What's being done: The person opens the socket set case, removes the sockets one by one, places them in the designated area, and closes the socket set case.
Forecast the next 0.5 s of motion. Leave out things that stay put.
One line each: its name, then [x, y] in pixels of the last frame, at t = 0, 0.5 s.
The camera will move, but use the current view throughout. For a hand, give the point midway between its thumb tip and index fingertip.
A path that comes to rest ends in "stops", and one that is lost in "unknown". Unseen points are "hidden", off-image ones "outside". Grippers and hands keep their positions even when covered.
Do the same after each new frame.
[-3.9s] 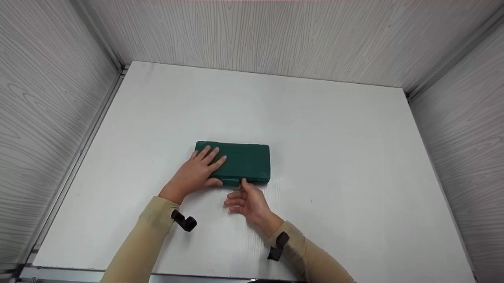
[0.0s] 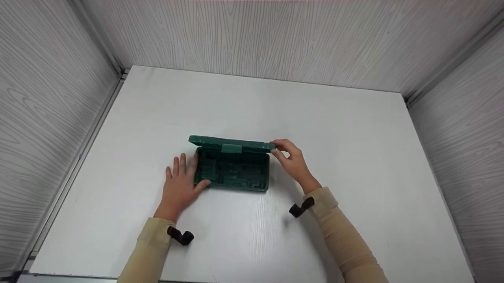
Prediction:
right hand: [268, 143] [269, 124]

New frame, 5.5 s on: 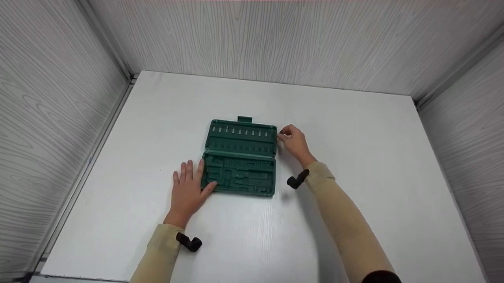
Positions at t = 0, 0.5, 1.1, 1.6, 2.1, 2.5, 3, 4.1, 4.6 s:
small metal bit socket: [280, 135] [282, 150] [284, 170] [283, 169] [279, 169] stops
right hand: [276, 130] [280, 145] [283, 165] [281, 165] [284, 160] [281, 150] [273, 134] [262, 129] [263, 128]

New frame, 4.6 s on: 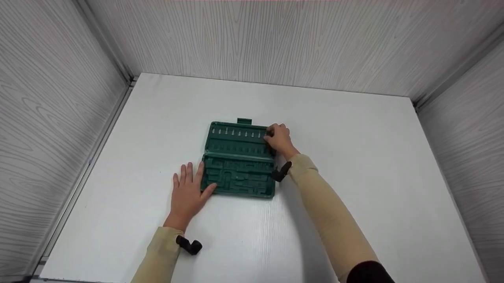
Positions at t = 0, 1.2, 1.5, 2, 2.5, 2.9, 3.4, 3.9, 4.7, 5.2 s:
small metal bit socket: [266, 135] [272, 132] [278, 138] [285, 156] [286, 169] stops
right hand: [262, 130] [269, 128] [275, 135] [282, 152] [284, 164] [284, 168] [284, 167] [286, 161] [274, 141] [263, 129]

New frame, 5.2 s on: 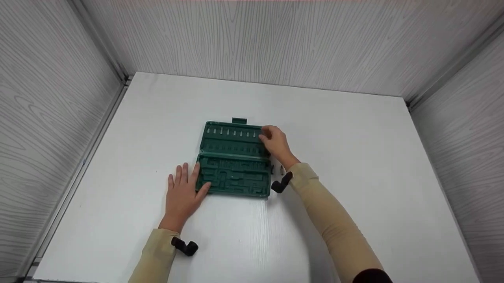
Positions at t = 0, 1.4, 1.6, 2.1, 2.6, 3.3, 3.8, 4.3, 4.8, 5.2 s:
small metal bit socket: [254, 135] [254, 134] [254, 135] [255, 132] [256, 128] [267, 134] [274, 143] [287, 158] [289, 170] [289, 171]
right hand: [258, 128] [250, 129] [250, 129] [251, 128] [253, 125] [262, 131] [269, 140] [283, 155] [286, 168] [287, 168]

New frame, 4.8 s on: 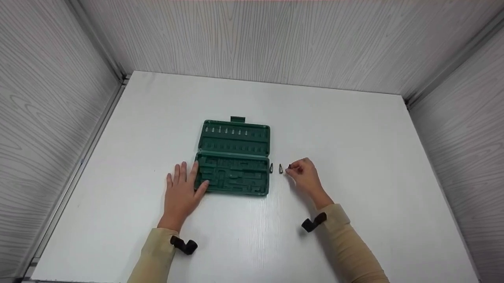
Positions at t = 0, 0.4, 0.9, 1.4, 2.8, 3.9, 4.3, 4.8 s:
right hand: [285, 166] [285, 166] [289, 163] [287, 159] [246, 132] [243, 129] stops

